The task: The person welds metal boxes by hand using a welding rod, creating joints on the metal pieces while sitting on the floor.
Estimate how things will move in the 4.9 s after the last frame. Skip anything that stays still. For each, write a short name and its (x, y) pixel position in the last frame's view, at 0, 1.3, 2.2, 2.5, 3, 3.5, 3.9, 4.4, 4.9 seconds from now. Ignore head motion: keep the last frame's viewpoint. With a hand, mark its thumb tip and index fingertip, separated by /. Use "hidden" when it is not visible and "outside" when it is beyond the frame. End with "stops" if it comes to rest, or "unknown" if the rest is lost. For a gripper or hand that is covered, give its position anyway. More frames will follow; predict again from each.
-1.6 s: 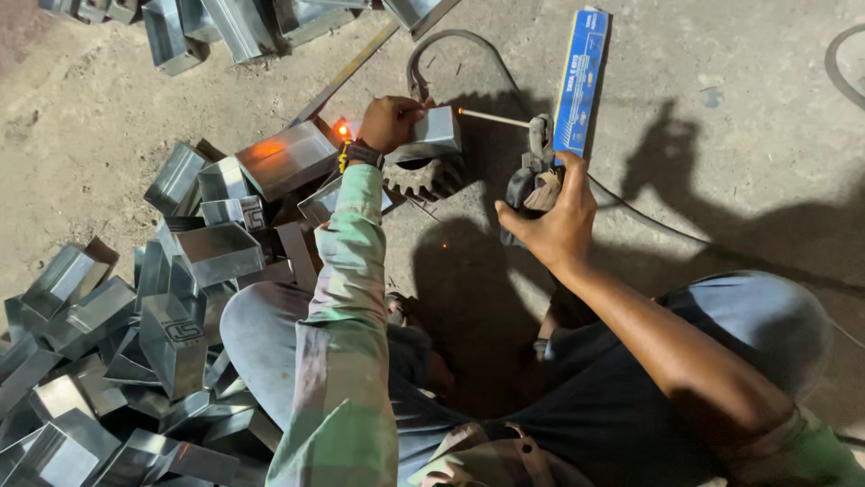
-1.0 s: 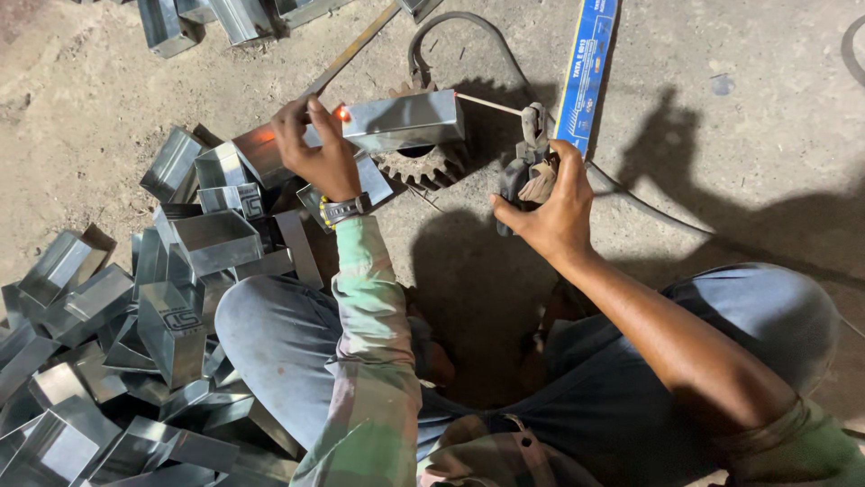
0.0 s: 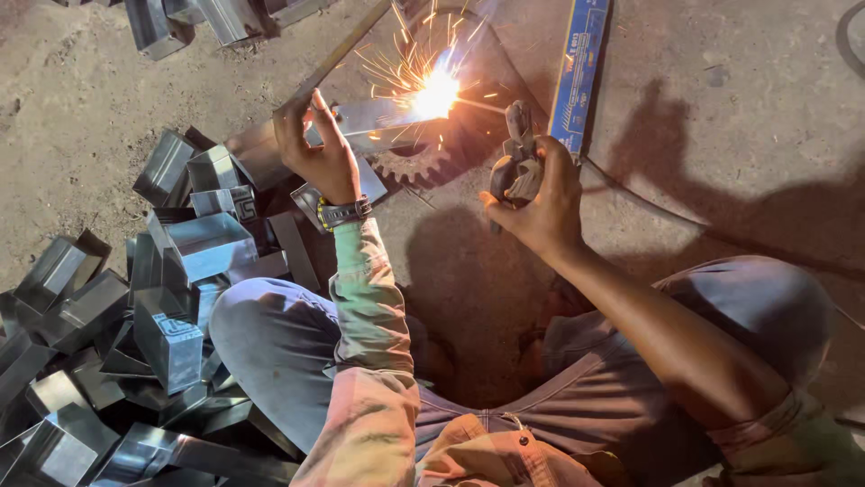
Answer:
electrode holder with welding rod: (518, 161) (517, 158) (518, 159) (520, 160) (517, 159) (527, 149) (535, 144) (522, 157) (516, 162)
open sheet-metal box: (392, 122) (400, 139) (384, 109) (384, 109) (384, 109) (384, 109) (374, 110) (396, 116) (392, 117)
left hand: (314, 95)/(310, 93) (365, 122)/(369, 125) (323, 133)/(319, 142) (315, 145)/(305, 148) (323, 146)/(310, 148) (342, 115)/(346, 122) (357, 90)/(356, 83) (399, 98)/(391, 81) (385, 104)/(387, 99)
right hand: (488, 194)/(535, 141) (482, 186)/(539, 133) (486, 189)/(540, 137) (487, 190)/(534, 141) (486, 191)/(531, 141) (492, 180)/(547, 128) (497, 168)/(557, 130) (482, 183)/(542, 138) (478, 188)/(536, 140)

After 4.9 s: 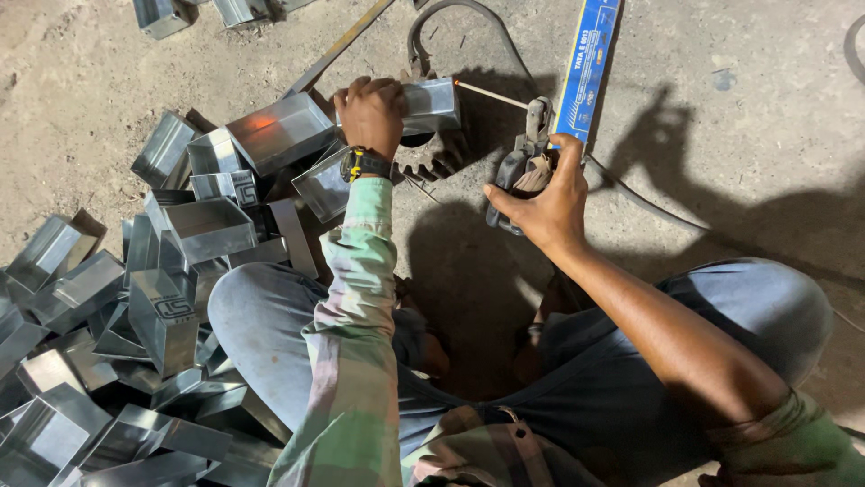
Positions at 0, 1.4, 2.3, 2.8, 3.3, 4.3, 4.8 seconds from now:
electrode holder with welding rod: (530, 160) (526, 155) (597, 109) (572, 111) (553, 140) (530, 148) (532, 137)
open sheet-metal box: (328, 184) (328, 184) (333, 185) (334, 186) (346, 215) (403, 87) (405, 87)
left hand: (396, 95)/(399, 90) (389, 104)/(384, 73) outside (382, 201)/(376, 185) (365, 188)/(353, 185) (362, 95)/(364, 105) (332, 161)/(331, 164)
right hand: (490, 185)/(552, 138) (494, 188)/(541, 138) (549, 117)/(627, 95) (531, 128)/(602, 101) (518, 154)/(584, 119) (495, 170)/(549, 118) (497, 163)/(552, 110)

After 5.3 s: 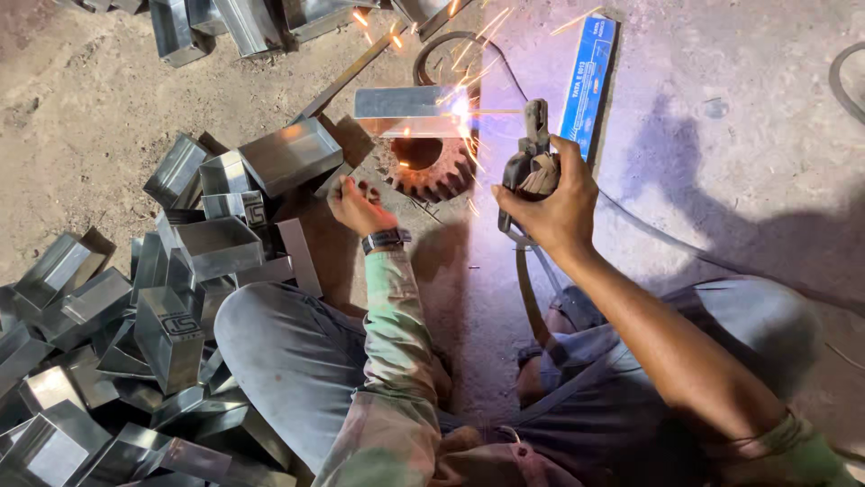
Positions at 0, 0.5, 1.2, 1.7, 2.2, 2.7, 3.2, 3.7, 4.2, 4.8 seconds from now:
electrode holder with welding rod: (532, 162) (532, 163) (541, 162) (528, 179) (526, 179) (526, 180) (535, 163) (531, 170) (530, 169) (525, 175)
open sheet-metal box: (412, 112) (412, 112) (403, 108) (419, 129) (416, 139) (416, 139) (416, 129) (415, 154) (404, 126) (408, 114)
left hand: (344, 178)/(341, 182) (360, 178)/(351, 183) (388, 93)/(386, 91) (416, 113)/(412, 106) (364, 138)/(361, 129) (360, 138)/(357, 133) (426, 145)/(397, 102) (436, 194)/(436, 184) (399, 123)/(400, 120) (378, 113)/(376, 124)
right hand: (498, 189)/(547, 139) (496, 191)/(544, 141) (502, 182)/(565, 145) (492, 198)/(550, 158) (488, 202)/(543, 159) (490, 202)/(538, 166) (497, 183)/(560, 145) (491, 190)/(549, 150) stops

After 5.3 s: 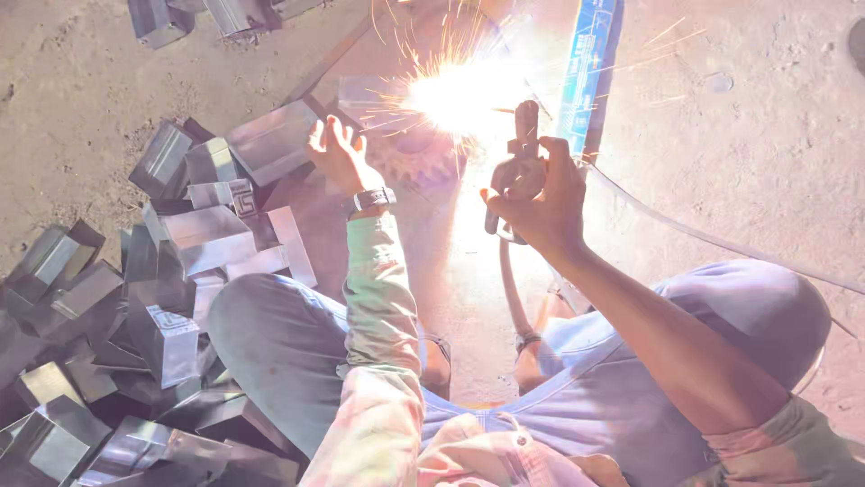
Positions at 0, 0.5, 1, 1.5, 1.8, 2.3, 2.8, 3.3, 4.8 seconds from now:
electrode holder with welding rod: (520, 165) (515, 163) (532, 151) (526, 161) (520, 166) (517, 171) (517, 172) (514, 171) (615, 105)
open sheet-metal box: (396, 104) (396, 104) (394, 104) (405, 120) (406, 125) (399, 125) (399, 125) (399, 125) hidden
left hand: (333, 121)/(318, 125) (337, 121)/(323, 123) (368, 94)/(357, 97) (412, 100)/(412, 95) (409, 110)/(403, 93) (387, 112)/(376, 94) (345, 80)/(327, 72) (352, 82)/(333, 72) outside
right hand: (487, 189)/(529, 145) (482, 192)/(527, 142) (496, 173)/(552, 127) (488, 181)/(548, 139) (484, 190)/(543, 145) (481, 194)/(539, 147) (487, 198)/(531, 156) (480, 198)/(530, 152) (579, 97)/(648, 88)

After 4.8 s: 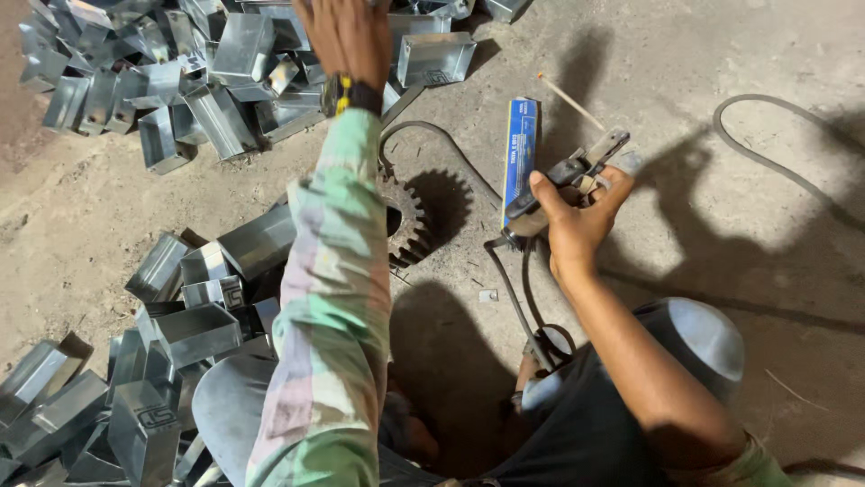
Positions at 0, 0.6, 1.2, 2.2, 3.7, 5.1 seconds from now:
electrode holder with welding rod: (570, 183) (566, 196) (557, 203) (496, 220) (481, 221) (489, 224)
open sheet-metal box: (261, 239) (274, 235) (284, 235) (369, 186) (379, 182) (399, 193)
left hand: (375, 30)/outside (311, 259)/(298, 247) (313, 252)/(300, 244) (397, 182)/(391, 179) (322, 232)/(310, 231) (397, 185)/(383, 165)
right hand: (539, 177)/(596, 168) (537, 195)/(590, 178) (530, 205)/(579, 185) (469, 240)/(509, 198) (457, 248)/(486, 208) (461, 246)/(508, 210)

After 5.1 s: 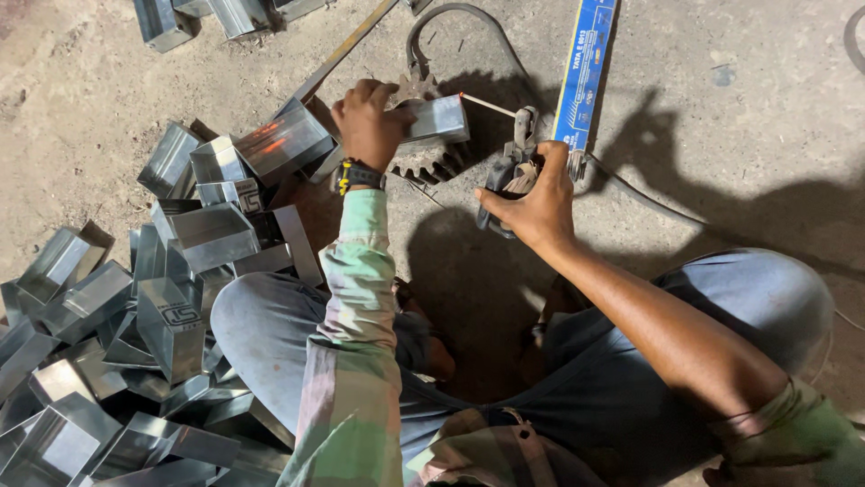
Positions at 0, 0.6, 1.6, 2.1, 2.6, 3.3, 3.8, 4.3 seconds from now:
electrode holder with welding rod: (515, 166) (514, 168) (549, 162) (511, 171) (509, 170) (509, 168) (506, 169) (529, 144)
left hand: (410, 113)/(394, 88) (325, 63)/(318, 66) (418, 154)/(410, 138) (421, 155)/(414, 140) (356, 92)/(354, 87) (335, 80)/(333, 73) (341, 89)/(340, 79) (412, 145)/(402, 93)
right hand: (481, 190)/(538, 150) (481, 192)/(538, 151) (547, 136)/(563, 133) (477, 191)/(535, 149) (476, 194)/(531, 151) (475, 194)/(526, 157) (472, 197)/(522, 154) (491, 163)/(547, 132)

